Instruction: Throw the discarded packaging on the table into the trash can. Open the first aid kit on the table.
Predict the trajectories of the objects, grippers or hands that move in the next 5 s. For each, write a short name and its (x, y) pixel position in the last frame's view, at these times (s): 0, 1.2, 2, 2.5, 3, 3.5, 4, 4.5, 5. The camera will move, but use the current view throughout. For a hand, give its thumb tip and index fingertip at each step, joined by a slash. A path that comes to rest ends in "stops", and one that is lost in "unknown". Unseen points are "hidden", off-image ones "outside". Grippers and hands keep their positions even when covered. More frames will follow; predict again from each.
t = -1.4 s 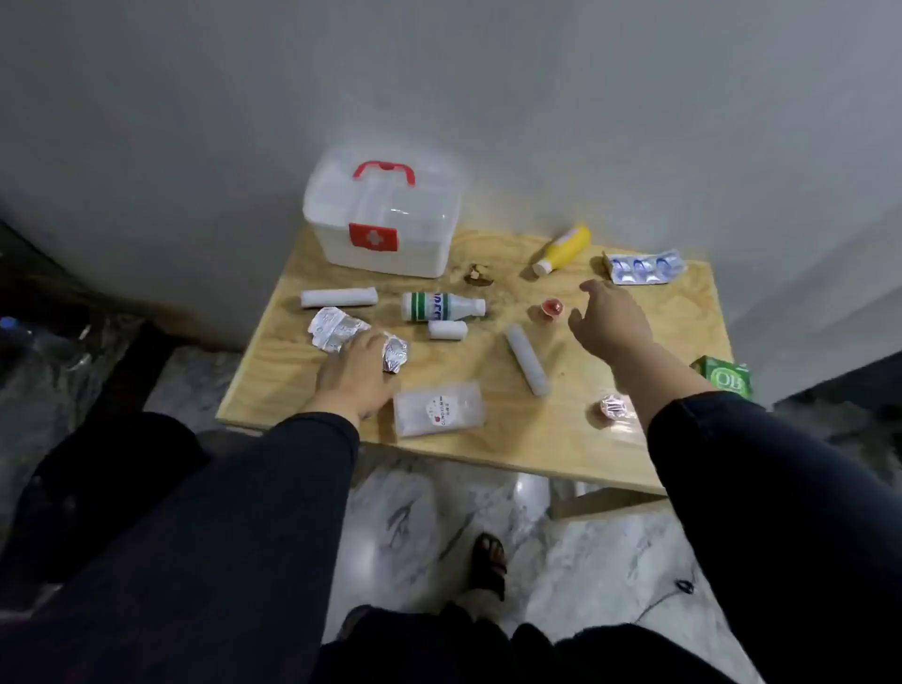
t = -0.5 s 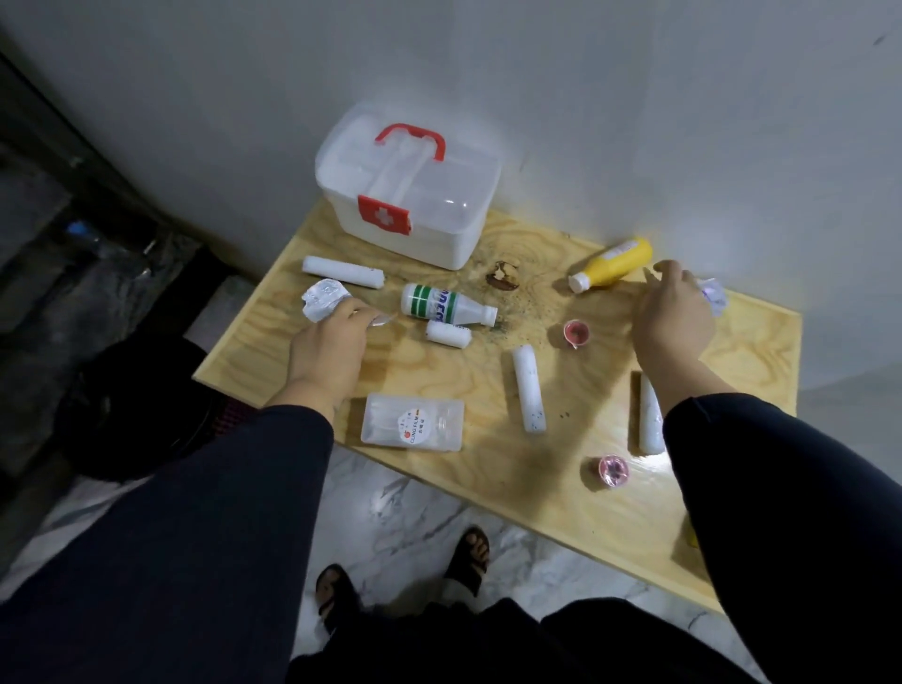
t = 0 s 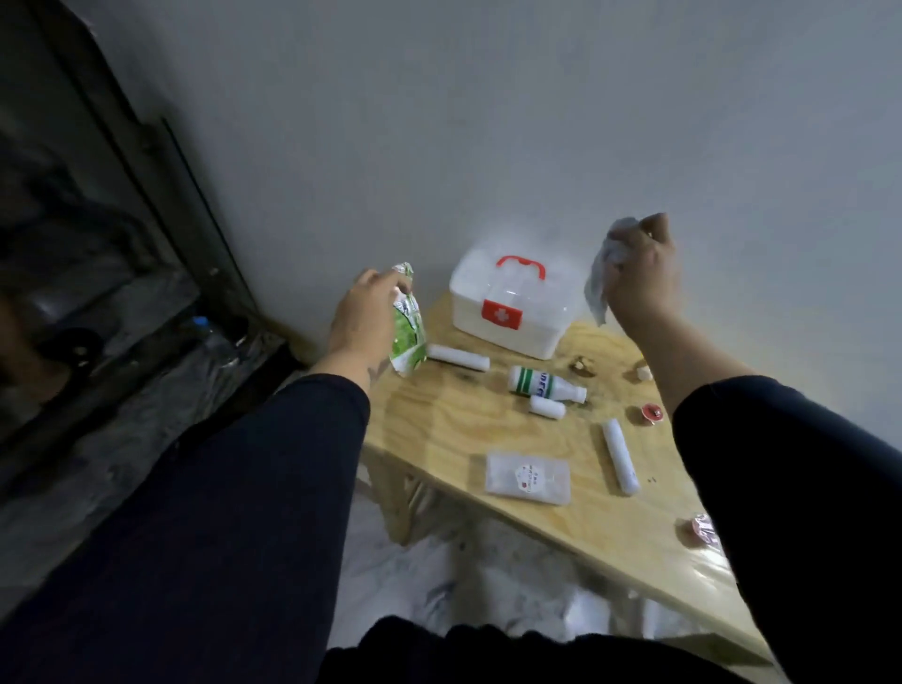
silver and green foil wrapper: (406, 324) (126, 438) (167, 464) hidden hidden hidden hidden hidden hidden
silver and blue medicine strip: (606, 271) (145, 409) hidden hidden hidden hidden hidden hidden hidden
first aid kit lid with red handle and latch: (517, 279) (517, 279) (517, 279) (517, 279) (517, 279) (517, 279) (514, 284) (515, 280) (531, 243)
left hand: (390, 294)/(413, 292) (122, 437)/(121, 419) (165, 432)/(166, 420) (191, 349)/(203, 334) (389, 307)/(406, 291) (472, 296)/(497, 261) (465, 294)/(495, 260) (469, 294)/(495, 256) (494, 228)/(513, 204)
right hand: (620, 256)/(613, 240) (169, 398)/(153, 393) (199, 424)/(193, 414) (239, 342)/(241, 324) (440, 329)/(450, 304) (497, 309)/(508, 271) (503, 322)/(513, 274) (506, 302)/(511, 268) (540, 285)/(588, 243)

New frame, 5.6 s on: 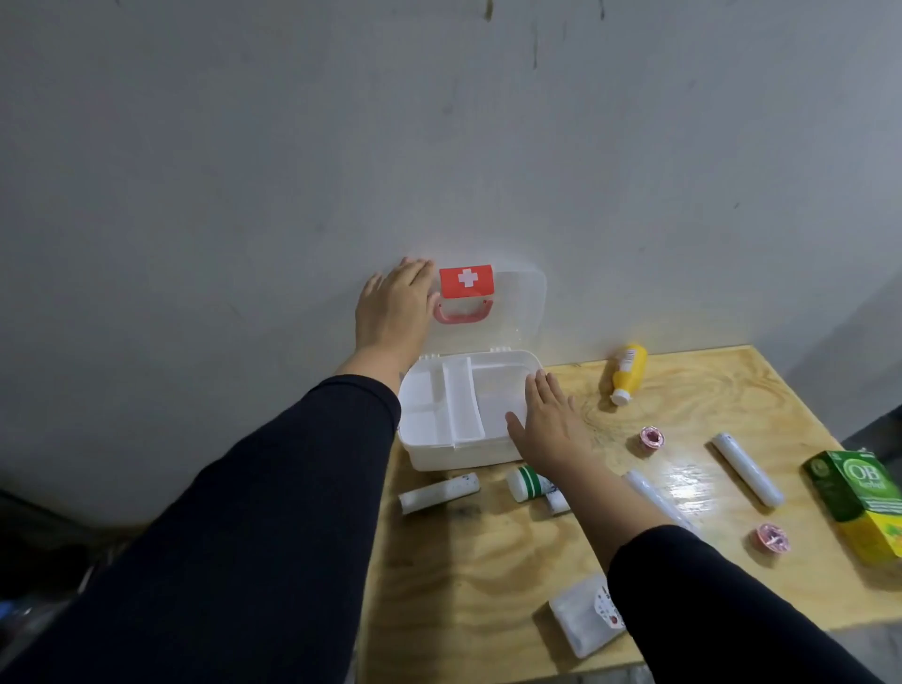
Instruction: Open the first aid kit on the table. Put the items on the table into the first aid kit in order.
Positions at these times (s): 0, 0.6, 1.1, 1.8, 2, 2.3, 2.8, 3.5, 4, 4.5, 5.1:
green and yellow medicine box: (860, 503) (860, 503) (860, 503) (873, 480) (874, 425) (762, 356) (552, 369) (484, 403) (498, 421) stops
clear plastic packet with label: (591, 613) (591, 613) (591, 613) (591, 613) (591, 613) (591, 613) (591, 613) (591, 613) (591, 613) (591, 613) (589, 586)
left hand: (429, 290)/(426, 258) (557, 393)/(569, 339) (806, 518)/(824, 468) (834, 500)/(830, 467) (819, 456)/(811, 423) (706, 406)/(687, 377) (499, 431)/(458, 377) (472, 434)/(439, 392) (492, 435)/(460, 393) (561, 593)/(531, 543) (557, 594)/(527, 547)
right hand: (510, 408)/(535, 369) (597, 429)/(616, 397) outside (897, 522)/outside outside (800, 378)/(799, 347) (572, 375)/(565, 341) (496, 401)/(474, 382) (524, 403)/(505, 382) (630, 595)/(597, 553) (627, 613)/(591, 556)

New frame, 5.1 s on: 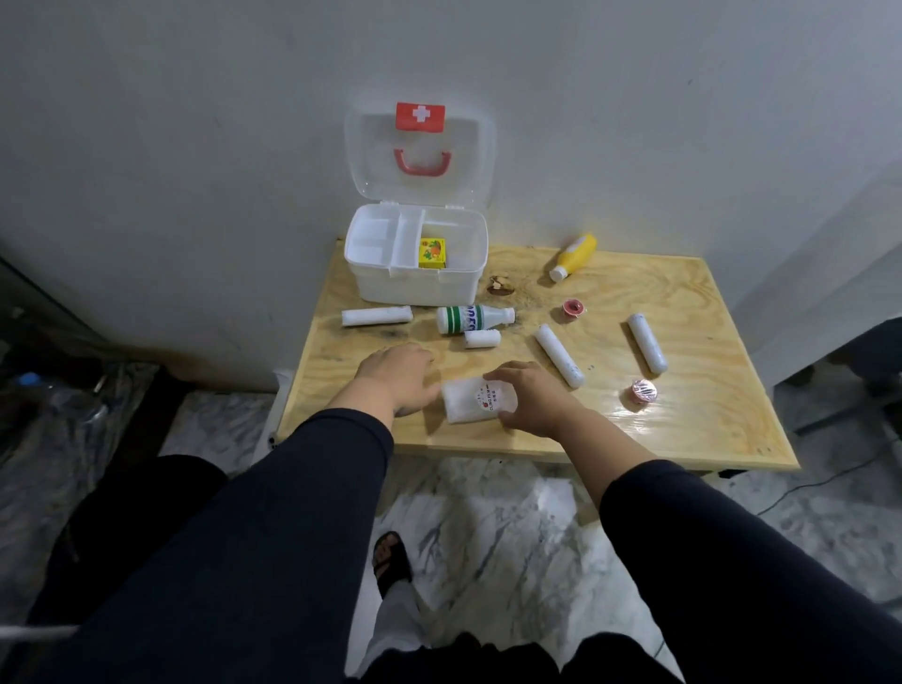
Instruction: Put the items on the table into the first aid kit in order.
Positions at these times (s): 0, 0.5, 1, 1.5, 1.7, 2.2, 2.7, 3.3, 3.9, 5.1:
clear plastic packet with label: (479, 399) (475, 237) (432, 242) stops
white bottle with green label: (474, 319) (474, 319) (474, 319) (474, 319) (474, 319) (474, 319) (519, 254) (462, 220) stops
left hand: (441, 380)/(432, 355) (411, 275)/(408, 248) (407, 268)/(391, 240) (406, 269)/(396, 241) (407, 265)/(397, 233) (406, 265)/(396, 237) (407, 266)/(398, 239) (407, 266)/(396, 235) (405, 264)/(398, 234) (550, 243)/(544, 233)
right hand: (499, 413)/(485, 375) (488, 249)/(491, 214) (437, 246)/(440, 224) (444, 241)/(443, 229) (484, 246)/(484, 233) (511, 317)/(497, 305) (533, 228)/(528, 216) (472, 200)/(468, 186) (487, 207)/(480, 198) (566, 267)/(547, 263)

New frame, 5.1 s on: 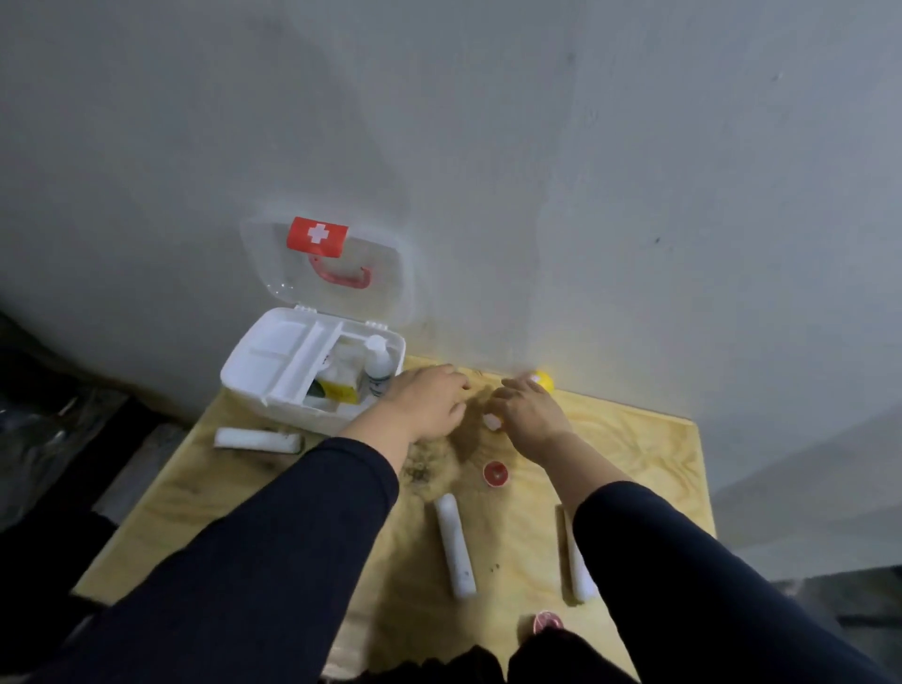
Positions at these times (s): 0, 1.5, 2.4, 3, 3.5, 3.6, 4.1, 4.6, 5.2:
yellow bottle with white cap: (524, 394) (350, 384) (364, 382) (372, 380) stops
long white bandage roll: (512, 531) (512, 531) (551, 529) (571, 528) (468, 502) (466, 503) (404, 389) (318, 353) (327, 376)
long white bandage roll: (455, 544) (455, 544) (455, 544) (455, 544) (449, 515) (448, 514) (398, 373) (318, 350) (319, 377)
left hand: (467, 398)/(472, 376) (318, 400)/(320, 352) (425, 416)/(442, 374) (466, 525)/(478, 488) (404, 517)/(409, 475) (392, 518)/(400, 477) (318, 411)/(337, 390) (276, 396)/(285, 361) (256, 391)/(270, 354)
right hand: (503, 415)/(484, 402) (353, 361)/(359, 343) (488, 440)/(490, 420) (562, 540)/(553, 528) (444, 520)/(460, 502) (444, 513)/(458, 501) (369, 384)/(406, 355) (300, 374)/(306, 321) (298, 389)/(303, 354)

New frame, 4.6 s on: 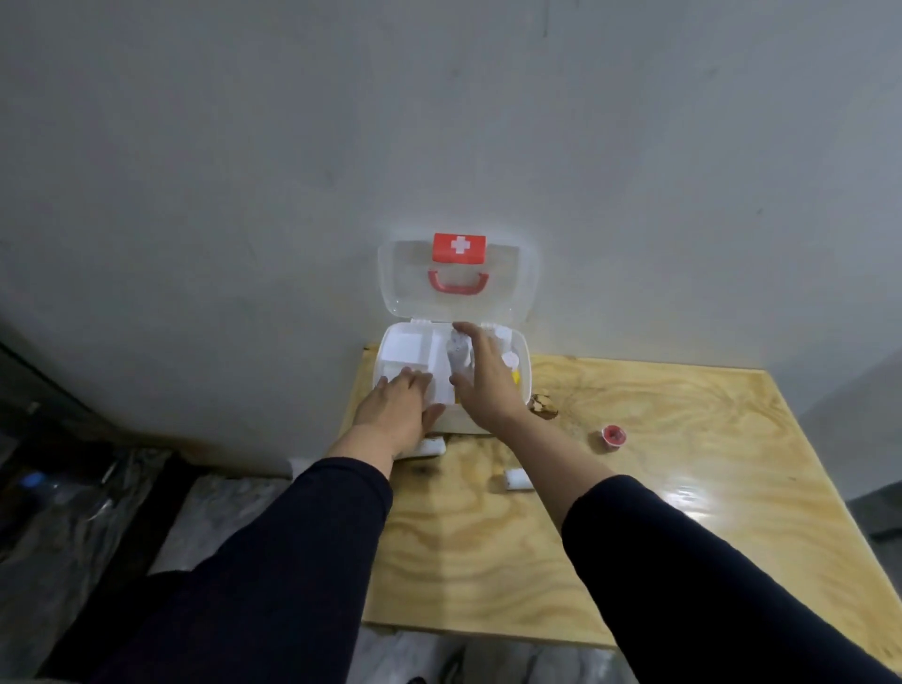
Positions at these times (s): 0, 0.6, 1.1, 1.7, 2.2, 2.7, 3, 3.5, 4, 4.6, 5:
long white bandage roll: (462, 355) (471, 375) (467, 383) stops
long white bandage roll: (457, 354) (463, 377) stops
short white bandage roll: (519, 479) (519, 479) (519, 479) (414, 466) hidden hidden hidden (406, 362) (403, 367) stops
long white bandage roll: (424, 447) (424, 447) (424, 447) (424, 447) (375, 453) (435, 348) (442, 350) (442, 356) stops
small red cup with foil lid: (724, 557) (724, 557) (724, 557) (724, 557) (724, 557) (724, 557) (724, 557) (724, 557) (724, 557) (724, 557) (700, 534)
left hand: (441, 398)/(429, 368) (425, 396)/(420, 362) (421, 479)/(423, 442) (362, 512)/(360, 474) (343, 465)/(343, 430) (392, 384)/(373, 349) (419, 393)/(380, 332) (409, 399)/(395, 349) (416, 362)/(421, 315) (591, 465)/(600, 449) (605, 487)/(604, 474)
right hand: (458, 375)/(456, 326) (465, 387)/(458, 356) (509, 483)/(492, 466) (421, 467)/(400, 454) (400, 452)/(370, 440) (438, 341)/(439, 317) (435, 343)/(452, 329) (417, 361)/(399, 345) (450, 355)/(443, 335) (711, 516)/(688, 485) (711, 539)/(691, 524)

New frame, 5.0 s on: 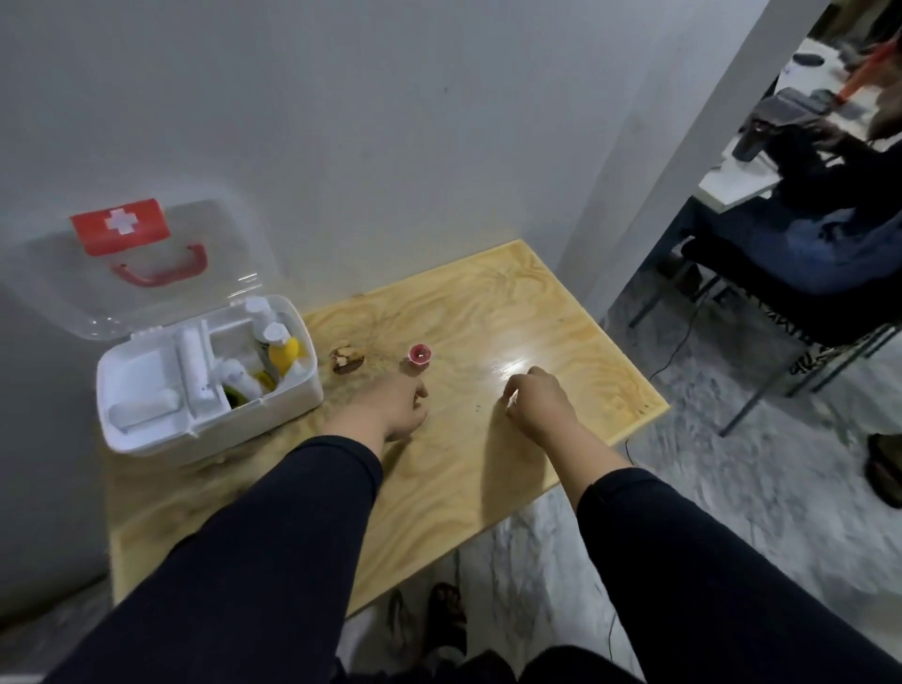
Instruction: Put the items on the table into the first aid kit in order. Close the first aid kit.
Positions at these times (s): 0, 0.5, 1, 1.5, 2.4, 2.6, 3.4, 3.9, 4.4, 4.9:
first aid kit lid with red handle and latch: (148, 264) (148, 264) (148, 264) (148, 264) (148, 264) (148, 264) (145, 266) (166, 315) (201, 365) (209, 363)
small red cup with foil lid: (419, 355) (415, 356) (402, 318) (201, 328) (122, 366) stops
small red cup with foil lid: (513, 401) hidden hidden hidden (138, 372) (137, 372) (147, 378) (147, 378) (147, 378) hidden
left hand: (426, 407)/(424, 394) (385, 410)/(383, 400) (379, 372)/(377, 355) (170, 392)/(173, 375) (8, 337)/outside (1, 288)/outside (29, 271)/outside (104, 367)/(65, 301) (195, 441)/(157, 387) (208, 413)/(159, 348)
right hand: (521, 401)/(505, 396) (422, 346)/(401, 339) (405, 310)/(390, 312) (197, 332)/(183, 322) (138, 364)/(131, 348) (148, 369)/(144, 359) (174, 240)/(134, 176) (230, 330)/(175, 275) (249, 426)/(251, 393) (240, 408)/(225, 336)

